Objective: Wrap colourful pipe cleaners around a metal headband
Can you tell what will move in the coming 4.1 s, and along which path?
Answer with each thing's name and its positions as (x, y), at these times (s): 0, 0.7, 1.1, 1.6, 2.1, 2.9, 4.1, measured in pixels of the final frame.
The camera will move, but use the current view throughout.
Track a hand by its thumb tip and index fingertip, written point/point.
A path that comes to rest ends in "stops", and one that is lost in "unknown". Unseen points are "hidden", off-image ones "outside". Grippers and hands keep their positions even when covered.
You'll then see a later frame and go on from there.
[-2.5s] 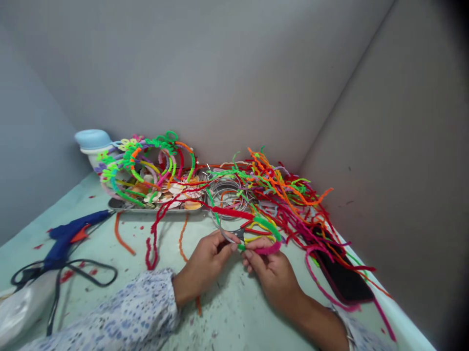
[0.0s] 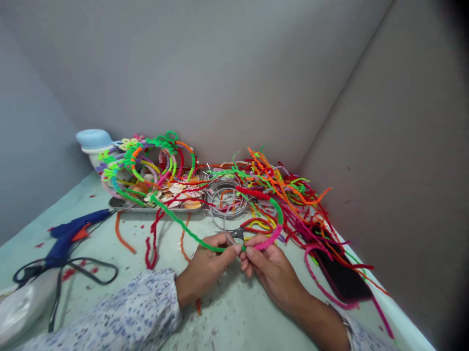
metal headband wrapped in red, green and pink: (278, 214) (276, 223) (267, 231) (244, 254) (278, 212) (272, 213) (265, 228)
green pipe cleaner: (191, 232) (188, 230) (189, 231) (188, 225) (228, 209) (234, 206) (225, 208)
left hand: (243, 246)/(242, 259) (236, 240)/(230, 256) (234, 242)/(229, 255) (234, 245)/(227, 255) (241, 247)/(239, 247) (238, 239)/(234, 246) (238, 242)/(233, 250)
right hand: (247, 248)/(246, 250) (244, 251)/(238, 244) (246, 254)/(236, 247) (246, 263)/(236, 256) (250, 242)/(244, 242) (251, 241)/(245, 245) (247, 254)/(239, 249)

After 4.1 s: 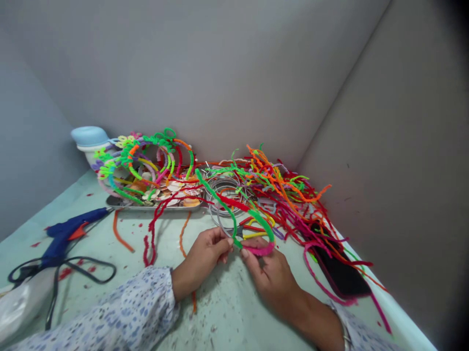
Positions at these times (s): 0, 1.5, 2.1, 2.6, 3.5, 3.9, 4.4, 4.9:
metal headband wrapped in red, green and pink: (265, 225) (245, 244) (271, 215) (273, 215) (264, 236) (262, 243) (255, 251) (306, 211)
green pipe cleaner: (224, 206) (208, 216) (227, 205) (227, 211) (221, 219) (218, 216) (210, 217) (221, 220)
left hand: (237, 240)/(233, 248) (233, 239)/(228, 251) (234, 236)/(232, 238) (234, 240)/(236, 237) (232, 238)/(237, 236) (233, 238)/(235, 247) (233, 238)/(237, 243) (240, 243)/(238, 249)
right hand: (246, 251)/(238, 247) (246, 258)/(240, 260) (248, 242)/(244, 242) (248, 241)/(245, 243) (250, 247)/(244, 244) (251, 248)/(245, 249) (252, 253)/(243, 245) (264, 230)/(261, 226)

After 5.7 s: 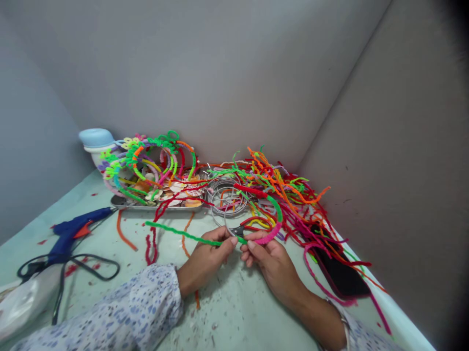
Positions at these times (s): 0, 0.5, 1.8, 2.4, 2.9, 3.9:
metal headband wrapped in red, green and pink: (278, 210) (272, 212) (253, 236) (278, 210) (276, 208) (280, 210)
green pipe cleaner: (191, 236) (195, 226) (196, 220) (199, 226) (199, 225) (218, 211)
left hand: (237, 237)/(233, 249) (233, 238)/(231, 247) (234, 237)/(230, 245) (236, 243)/(234, 246) (241, 241)/(239, 242) (239, 237)/(238, 241)
right hand: (249, 240)/(246, 239) (246, 240)/(244, 240) (244, 255)/(236, 247) (249, 239)/(245, 240) stops

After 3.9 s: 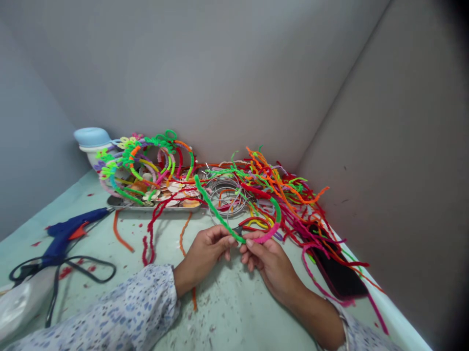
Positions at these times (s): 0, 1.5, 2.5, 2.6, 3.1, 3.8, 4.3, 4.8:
metal headband wrapped in red, green and pink: (278, 211) (259, 233) (255, 241) (254, 240) (262, 240) (260, 241) (245, 263) (248, 258)
green pipe cleaner: (215, 212) (212, 210) (198, 215) (197, 215) (206, 213) (203, 217) (189, 237) (191, 236)
left hand: (237, 238)/(236, 242) (235, 237)/(232, 245) (233, 237)/(232, 246) (232, 237)/(230, 246) (229, 239)/(229, 244) (229, 240)/(227, 244) (229, 241)/(227, 245) (229, 240)/(225, 249)
right hand: (247, 239)/(244, 239) (245, 250)/(236, 245) (244, 250)/(237, 247) (243, 251)/(237, 249) (243, 252)/(237, 246) (242, 253)/(237, 251) stops

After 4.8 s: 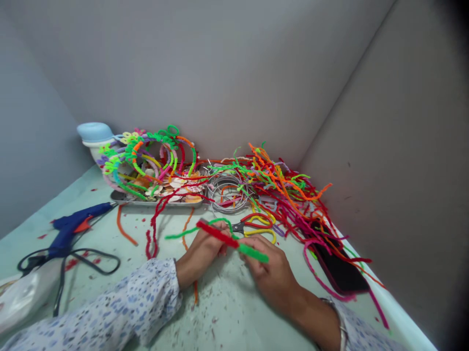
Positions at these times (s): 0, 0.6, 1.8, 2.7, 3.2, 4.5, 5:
metal headband wrapped in red, green and pink: (251, 253) (278, 214) (280, 216) (290, 220) (289, 231) (248, 271) (294, 212)
green pipe cleaner: (193, 230) (231, 203) (229, 207) (219, 202) (206, 212) (196, 230) (216, 209)
left hand: (231, 234)/(227, 243) (234, 233)/(233, 229) (236, 233)/(239, 226) (237, 233)/(239, 228) (235, 230)/(238, 231) (235, 230)/(233, 232) (237, 235)/(237, 232)
right hand: (246, 250)/(237, 245) (247, 238)/(241, 239) (248, 236)/(243, 237) (251, 237)/(246, 237) (251, 237)/(245, 235) (249, 248)/(236, 241) (257, 227)/(252, 223)

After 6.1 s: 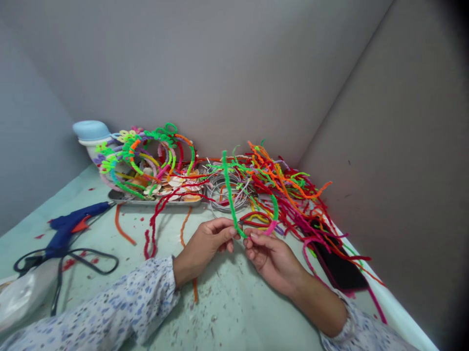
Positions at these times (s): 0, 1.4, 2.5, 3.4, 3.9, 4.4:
metal headband wrapped in red, green and pink: (276, 208) (280, 210) (275, 217) (265, 232) (255, 242) (239, 266)
green pipe cleaner: (231, 199) (246, 198) (238, 202) (227, 205) (219, 215) (217, 216)
left hand: (239, 229)/(242, 231) (237, 228)/(236, 231) (233, 227)/(232, 235) (230, 234)/(230, 238) stops
right hand: (252, 237)/(246, 232) (249, 236)/(243, 233) (242, 239)/(236, 236) (243, 246)/(235, 240) (243, 250)/(232, 241) (245, 260)/(228, 248)

